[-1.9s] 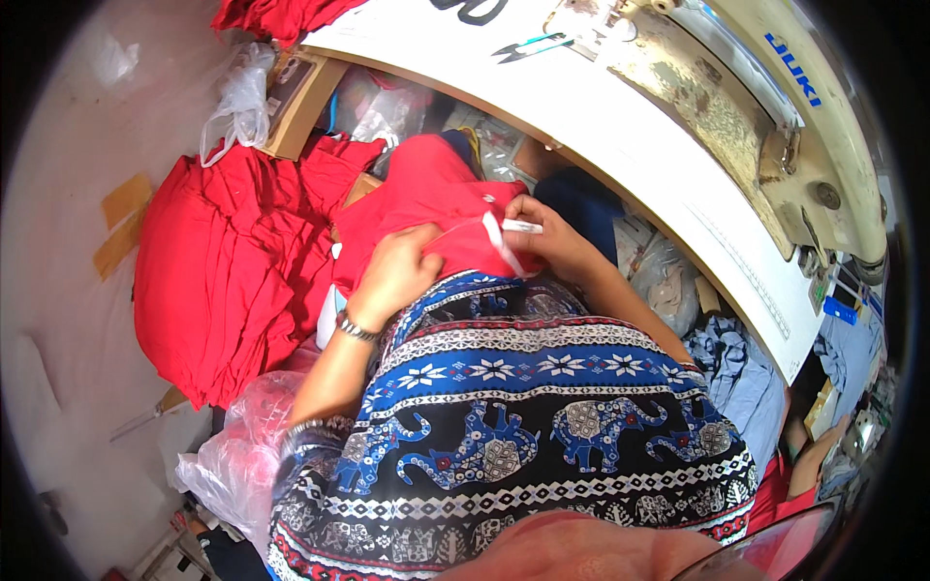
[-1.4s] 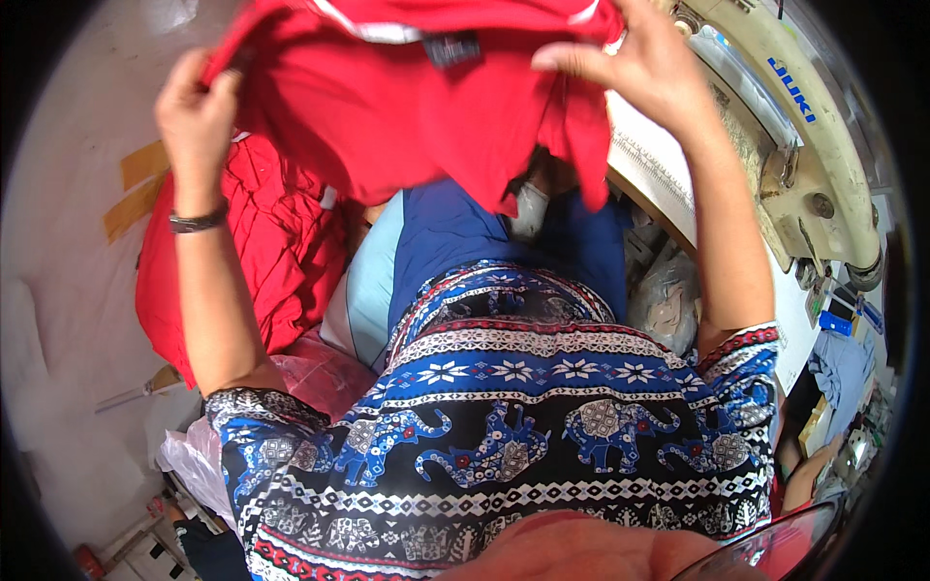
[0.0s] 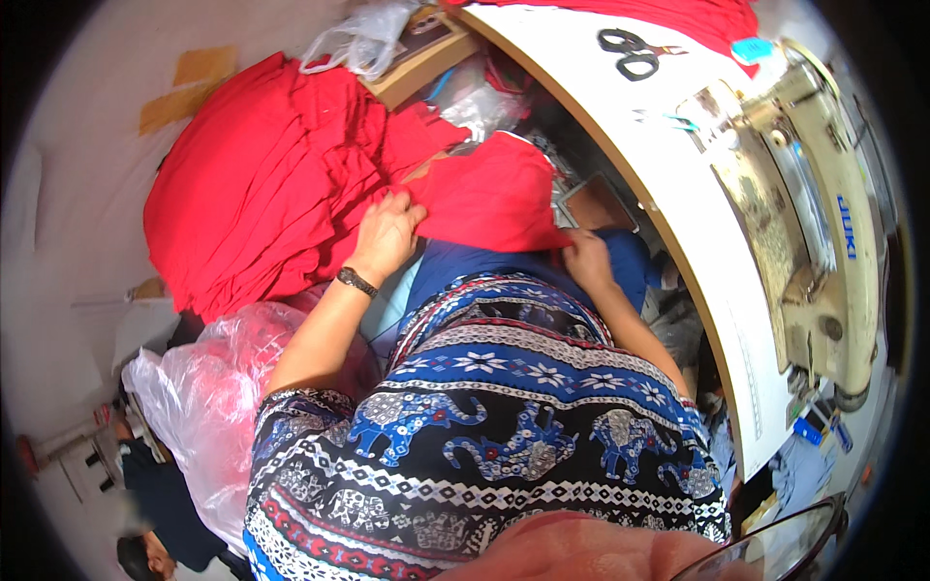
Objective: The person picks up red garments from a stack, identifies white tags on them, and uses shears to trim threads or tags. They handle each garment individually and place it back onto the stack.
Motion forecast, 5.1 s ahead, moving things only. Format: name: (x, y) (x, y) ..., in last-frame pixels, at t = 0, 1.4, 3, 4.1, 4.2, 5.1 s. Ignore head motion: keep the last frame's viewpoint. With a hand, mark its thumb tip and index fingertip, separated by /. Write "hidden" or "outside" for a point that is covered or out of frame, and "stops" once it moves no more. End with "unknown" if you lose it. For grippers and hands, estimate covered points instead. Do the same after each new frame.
red garment with white tape: (487, 196) (472, 266) (472, 266) hidden hidden hidden
red garment with white tape: (254, 167) (352, 83) (565, 172) (482, 225) (476, 225) (492, 213)
right hand: (568, 249)/(564, 230) (432, 207)/(434, 100) (602, 81)/(556, 29) (593, 291)/(587, 271) (589, 291)/(585, 271) (524, 253)/(526, 243)

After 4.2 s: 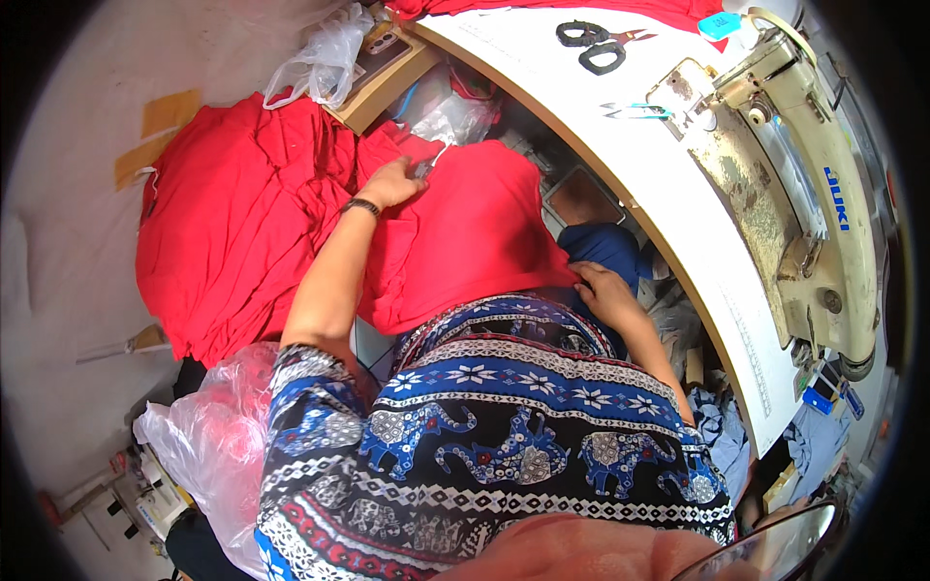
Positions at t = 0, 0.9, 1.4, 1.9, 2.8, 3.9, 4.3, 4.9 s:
red garment with white tape: (465, 232) (479, 221) (485, 220) (491, 221) (490, 215) (493, 218) (495, 221) (479, 214)
left hand: (428, 179)/(419, 171) (482, 261)/(471, 253) (506, 266)/(497, 263) (505, 266)/(515, 255) (489, 257)/(494, 241) (480, 242)/(478, 232) (480, 234)/(479, 219) (514, 247)/(516, 243)
right hand: (584, 289)/(578, 269) (515, 258)/(515, 248) (520, 265)/(520, 258) (521, 266)/(519, 259) (511, 260)/(508, 247) (518, 267)/(520, 246) (542, 279)/(550, 272) (505, 268)/(511, 226)

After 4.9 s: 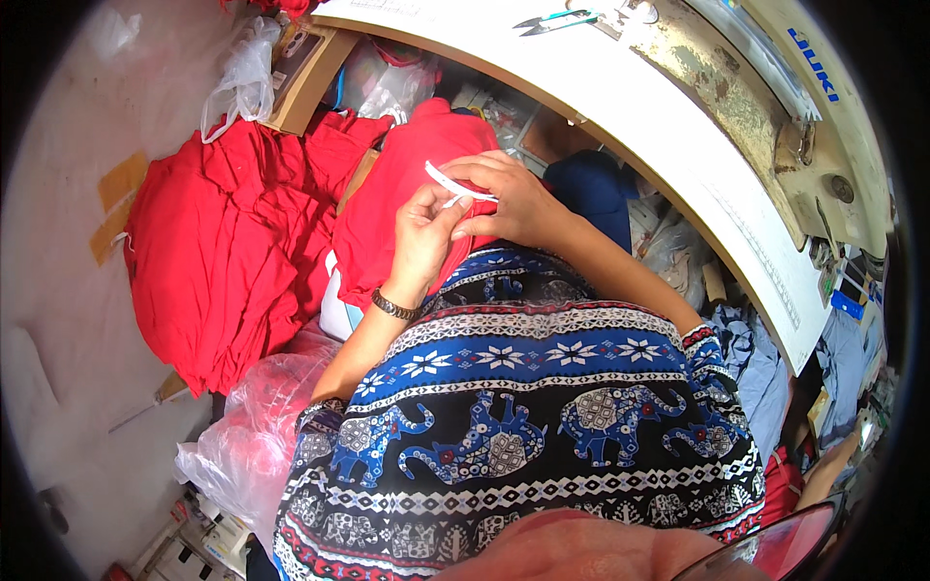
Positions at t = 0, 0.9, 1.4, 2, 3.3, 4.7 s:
black-handled shears: hidden hidden hidden hidden (414, 245) outside
red garment with white tape: (414, 182) (410, 184) (417, 182) (446, 193) (418, 189) (441, 200)
left hand: (465, 202)/(465, 197) (470, 200)/(472, 181) (455, 182)/(460, 178) outside (395, 296)/(392, 258) (489, 177)/(456, 147)
right hand: (458, 228)/(450, 183) (478, 203)/(473, 201) (472, 202)/(467, 200) (486, 198)/(477, 198) (478, 199)/(468, 201) (513, 194)/(516, 188)

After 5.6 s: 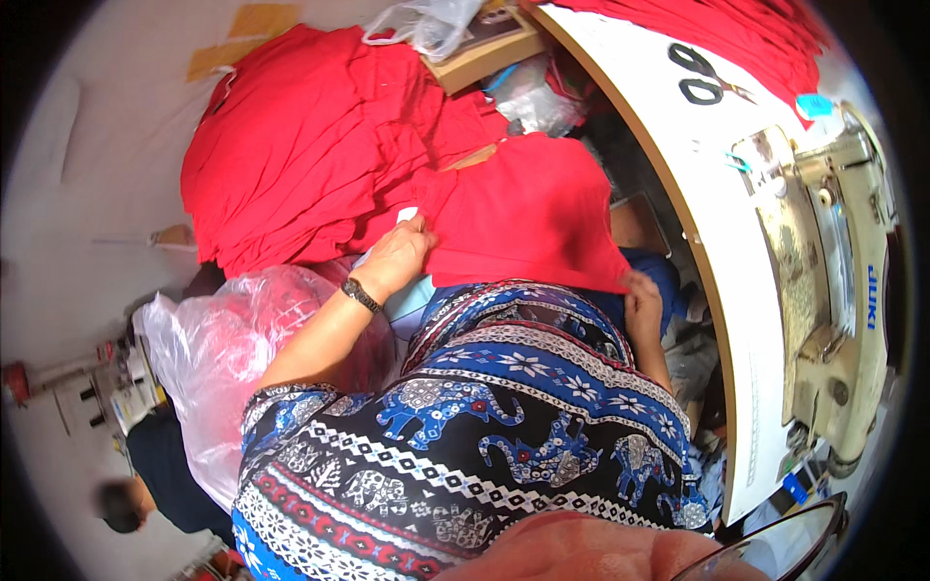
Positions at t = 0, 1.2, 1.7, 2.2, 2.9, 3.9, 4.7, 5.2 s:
red garment with white tape: (291, 138) (526, 220) (531, 236) (550, 189) (529, 217) (535, 202) stops
left hand: (417, 261)/(428, 255) (585, 300)/(596, 276) (510, 218)/(497, 186) (452, 209)/(461, 183) (456, 194)/(466, 184) (540, 249)/(539, 229) (557, 235)/(554, 225) (549, 243)/(564, 235)
right hand: (625, 294)/(619, 282) (642, 219)/(626, 211) (598, 272)/(611, 257) (659, 149)/(651, 134) (629, 305)/(627, 287) (572, 262)/(574, 251) stops

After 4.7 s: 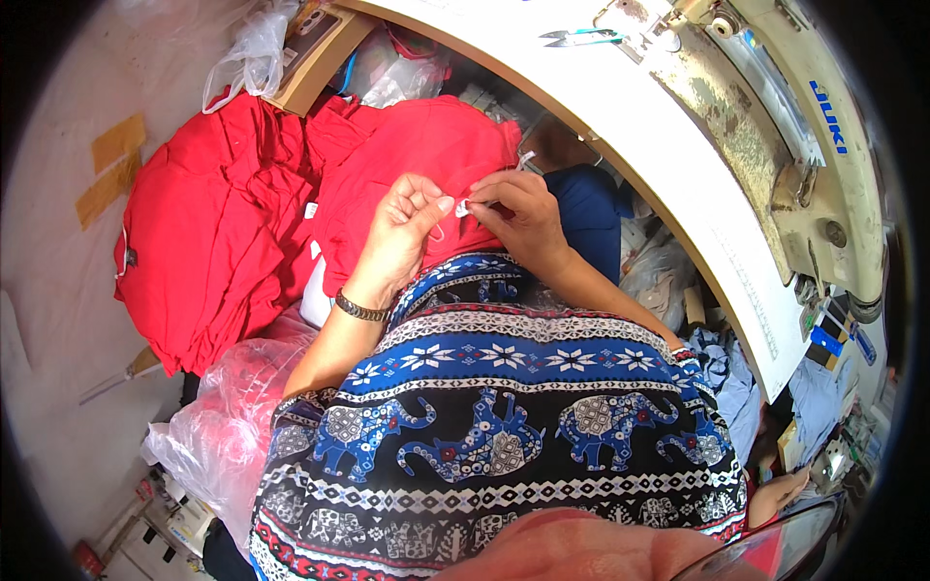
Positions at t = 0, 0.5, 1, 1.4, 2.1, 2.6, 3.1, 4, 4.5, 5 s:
red garment with white tape: (414, 174) (413, 175) (413, 173) (426, 171) (412, 164) (422, 160) (425, 159) (431, 173) (415, 174) (412, 174)
left hand: (445, 202)/(437, 195) (443, 213)/(454, 198) (455, 217)/(461, 212) (452, 212)/(455, 213) (444, 211)/(451, 203) (436, 220)/(447, 210) (426, 212)/(421, 206) (460, 175)/(435, 150) (469, 181)/(452, 155) (473, 181)/(456, 154)
right hand: (473, 212)/(481, 202) (471, 216)/(479, 205) (472, 219)/(483, 199) (514, 192)/(524, 185) (461, 193)/(461, 188) (466, 209)/(451, 205) (460, 211)/(452, 194) (514, 211)/(516, 152) (464, 204)/(465, 158) (486, 189)/(478, 173)

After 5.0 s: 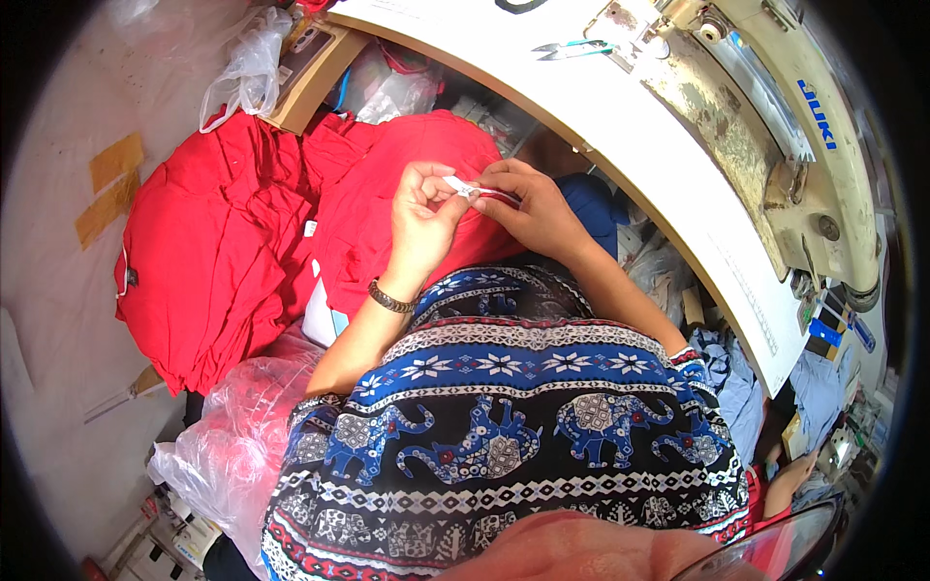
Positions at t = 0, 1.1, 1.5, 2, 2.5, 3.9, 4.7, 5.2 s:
black-handled shears: (522, 4) (522, 4) (522, 4) (507, 8) (498, 11) (427, 247) (484, 2) hidden
red garment with white tape: (410, 192) (408, 194) (410, 191) (441, 209) (435, 212) (445, 186) (433, 201) (433, 192)
left hand: (470, 196)/(452, 171) (468, 192)/(459, 164) (472, 186)/(461, 165) outside (501, 1)/outside (389, 278)/(402, 254) (456, 240)/(450, 213) (381, 227)/(373, 180)
right hand: (483, 204)/(475, 188) (485, 198)/(477, 196) (483, 203)/(477, 203) (496, 201)/(489, 196) (505, 196)/(493, 195) (476, 217)/(471, 213) (510, 231)/(501, 223) (504, 198)/(501, 171)

